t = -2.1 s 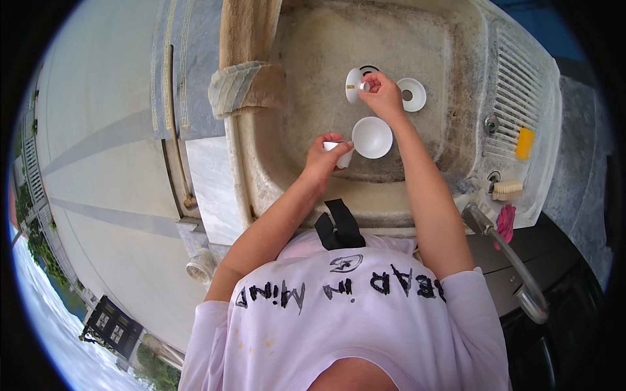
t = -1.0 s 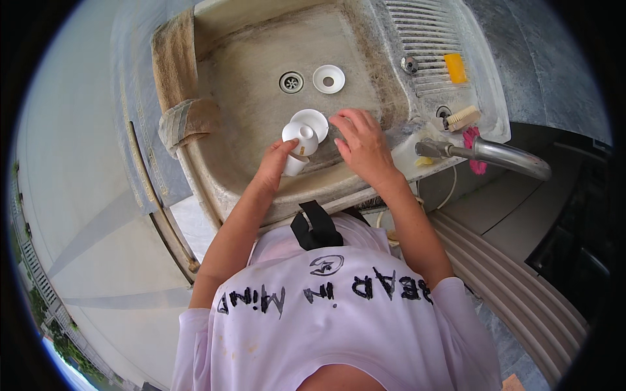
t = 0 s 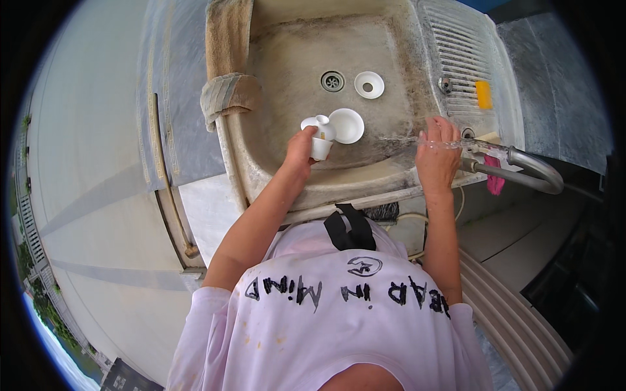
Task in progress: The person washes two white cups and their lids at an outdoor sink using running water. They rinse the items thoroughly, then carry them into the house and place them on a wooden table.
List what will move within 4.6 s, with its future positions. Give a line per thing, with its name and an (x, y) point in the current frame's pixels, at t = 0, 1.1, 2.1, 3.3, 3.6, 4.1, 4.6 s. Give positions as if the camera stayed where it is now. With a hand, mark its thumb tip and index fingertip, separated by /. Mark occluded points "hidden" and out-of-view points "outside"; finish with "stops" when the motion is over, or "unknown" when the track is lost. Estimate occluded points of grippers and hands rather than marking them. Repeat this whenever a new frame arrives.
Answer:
small white teacup: (320, 149) (322, 153) (333, 148) hidden hidden hidden (324, 151)
white lid with knob: (318, 127) (320, 131) (342, 129) (360, 134) (331, 129) stops
large white gaiwan cup: (345, 126) (368, 130) (372, 126) (360, 123) stops
white ring-shaped saucer: (369, 85) (369, 85) (369, 85) (369, 84) (369, 82) (361, 124) (359, 122)
left hand: (314, 128)/(316, 130) (318, 132)/(319, 136) (343, 132)/(341, 134) (353, 145)/(350, 142) (331, 140)/(325, 139) (325, 136)/(319, 134) (330, 136)/(325, 135)
right hand: (425, 129)/(428, 119) (382, 128)/(376, 116) (389, 124)/(382, 115) (377, 97)/(373, 90) (370, 95)/(369, 95) (368, 140)/(367, 140) (380, 145)/(379, 142)

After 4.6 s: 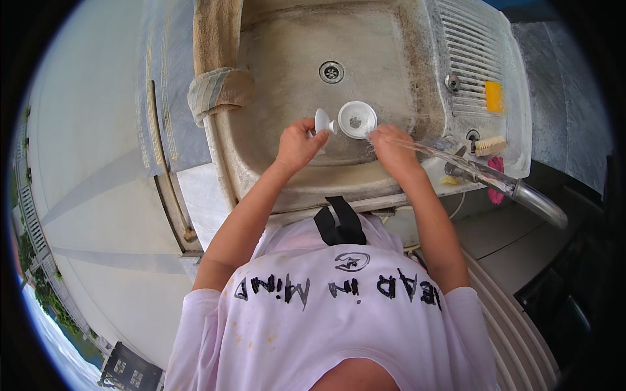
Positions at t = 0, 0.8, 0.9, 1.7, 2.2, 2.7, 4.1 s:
small white teacup: (319, 149) hidden hidden (312, 155) (309, 158) (307, 155) (319, 152)
white lid with knob: (323, 124) (348, 124) (351, 124) (314, 130) (309, 133) (307, 132) (327, 131)
large white gaiwan cup: (357, 120) (357, 120) (357, 120) (359, 120) (357, 118) (339, 116) (326, 100)
white ring-shaped saucer: (357, 119) (357, 119) (357, 119) (360, 118) (365, 115) (357, 111) (341, 133)
left hand: (326, 133)/(321, 131) (364, 140)/(359, 135) (352, 136)/(346, 132) (314, 134)/(315, 133) (311, 136)/(312, 134) (309, 135)/(308, 134) (319, 129)/(328, 130)
right hand: (379, 143)/(378, 140) (459, 169)/(459, 166) (459, 170)/(460, 168) (372, 118)/(381, 105) (371, 114)/(368, 110) (354, 108)/(350, 105) (385, 117)/(358, 95)

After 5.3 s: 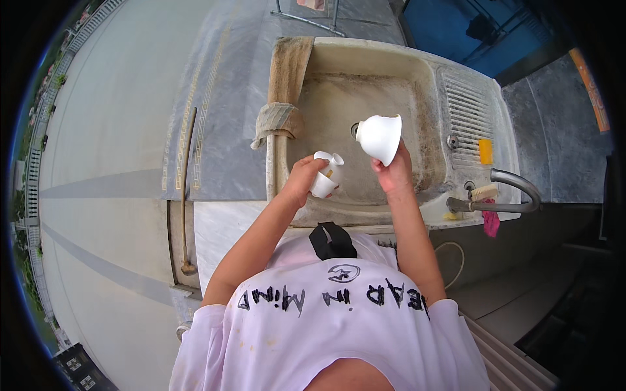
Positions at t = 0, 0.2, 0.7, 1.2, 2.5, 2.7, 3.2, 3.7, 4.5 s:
small white teacup: (324, 186) (328, 194) (332, 205) (275, 237) (270, 363) (274, 364) (281, 364) outside outside
white lid with knob: (328, 162) (335, 169) (339, 178) (279, 205) (265, 365) (272, 368) (283, 367) outside outside
large white gaiwan cup: (379, 137) (385, 146) (391, 156) (381, 155) (115, 293) (117, 321) (149, 390) outside outside
left hand: (326, 162)/(330, 162) (332, 168)/(336, 168) (333, 174)/(339, 172) (264, 206)/(279, 197) (266, 371)/(266, 364) (274, 373)/(274, 367) (285, 371)/(282, 366) outside outside
right hand: (387, 138)/(383, 129) (387, 144)/(379, 137) (390, 150)/(372, 144) (378, 145)/(356, 144) (116, 296)/(118, 301) (117, 323)/(121, 328) (150, 390)/outside outside outside

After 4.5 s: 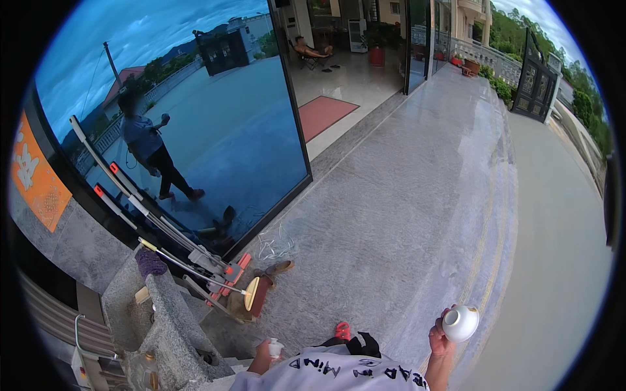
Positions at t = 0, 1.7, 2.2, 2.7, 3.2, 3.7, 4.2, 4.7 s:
small white teacup: (275, 352) (329, 118) (309, 123) (300, 97) (295, 79) (284, 82) (281, 65) (272, 72)
white lid with knob: (276, 344) (330, 115) (308, 121) (300, 96) (295, 78) (284, 82) (280, 64) (271, 71)
large white gaiwan cup: (460, 324) (392, 94) (356, 71) (337, 60) (326, 58) (309, 52) (301, 49) (292, 50)
left hand: (270, 340)/(275, 341) (327, 114)/(331, 116) (305, 119)/(307, 122) (297, 95)/(298, 97) (293, 77)/(294, 79) (281, 81)/(283, 82) (279, 64)/(280, 65) (270, 71)/(271, 72)
right hand: (458, 318)/(455, 306) (392, 93)/(389, 92) (358, 69)/(354, 70) (338, 60)/(334, 60) (327, 57)/(324, 58) (309, 51)/(307, 53) (302, 49)/(300, 50) (292, 49)/(291, 50)

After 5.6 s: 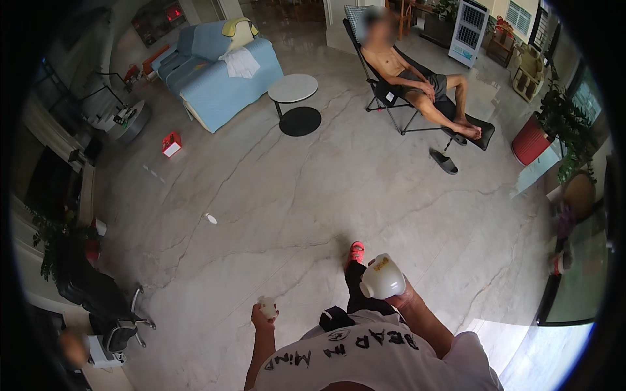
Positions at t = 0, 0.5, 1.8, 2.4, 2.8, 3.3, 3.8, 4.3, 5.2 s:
small white teacup: (268, 312) hidden (296, 64) (303, 48) (299, 37) (293, 26) (292, 22) (315, 16) (375, 8)
white lid with knob: (267, 303) hidden (299, 61) (304, 46) (300, 36) (295, 26) (294, 22) (318, 16) (379, 9)
large white gaiwan cup: (381, 279) (352, 140) (334, 40) (327, 21) (319, 12) (317, 9) (326, 4) (347, 7) (393, 9)
left hand: (260, 304)/(265, 299) (259, 248)/(265, 248) (293, 59)/(297, 62) (301, 45)/(303, 48) (296, 35)/(299, 37) (291, 24)/(293, 27) (291, 20)/(293, 22) (317, 14)/(319, 16) (378, 7)/(380, 10)
right hand: (382, 268)/(371, 262) (351, 130)/(342, 133) (334, 37)/(332, 39) (327, 20)/(325, 21) (319, 12)/(317, 12) (318, 9)/(318, 9) (327, 4)/(326, 3) (348, 7)/(348, 6) (394, 8)/(395, 9)

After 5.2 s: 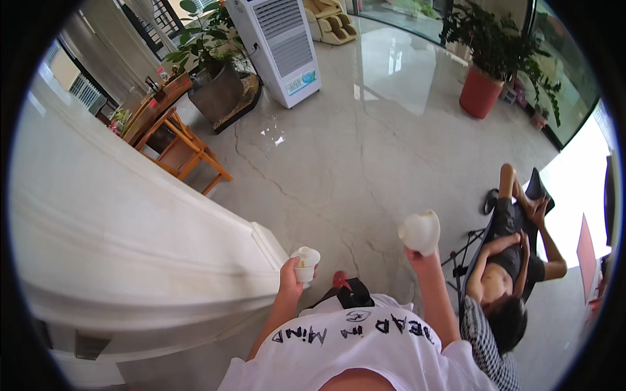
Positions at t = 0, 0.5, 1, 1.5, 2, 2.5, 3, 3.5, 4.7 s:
small white teacup: (304, 273) (336, 157) (324, 112) (349, 59) (363, 32) (340, 24) (321, 9) (305, 9) (256, 13)
white lid with knob: (306, 257) (338, 146) (323, 106) (350, 56) (364, 31) (339, 23) (321, 8) (304, 9) (254, 13)
large white gaiwan cup: (420, 233) (448, 165) (418, 85) (411, 44) (401, 26) (367, 9) (348, 2) outside (264, 7)
left hand: (297, 259)/(305, 254) (332, 143)/(337, 146) (318, 103)/(322, 107) (347, 53)/(350, 57) (363, 29)/(365, 32) (336, 22)/(338, 24) (319, 7)/(321, 9) (302, 8)/(303, 10) (253, 13)/(253, 14)
right hand: (422, 231)/(416, 224) (446, 166)/(444, 162) (419, 81)/(416, 83) (409, 43)/(409, 44) (403, 24)/(400, 26) (367, 7)/(365, 9) (348, 2)/(346, 3) outside (263, 7)/(262, 8)

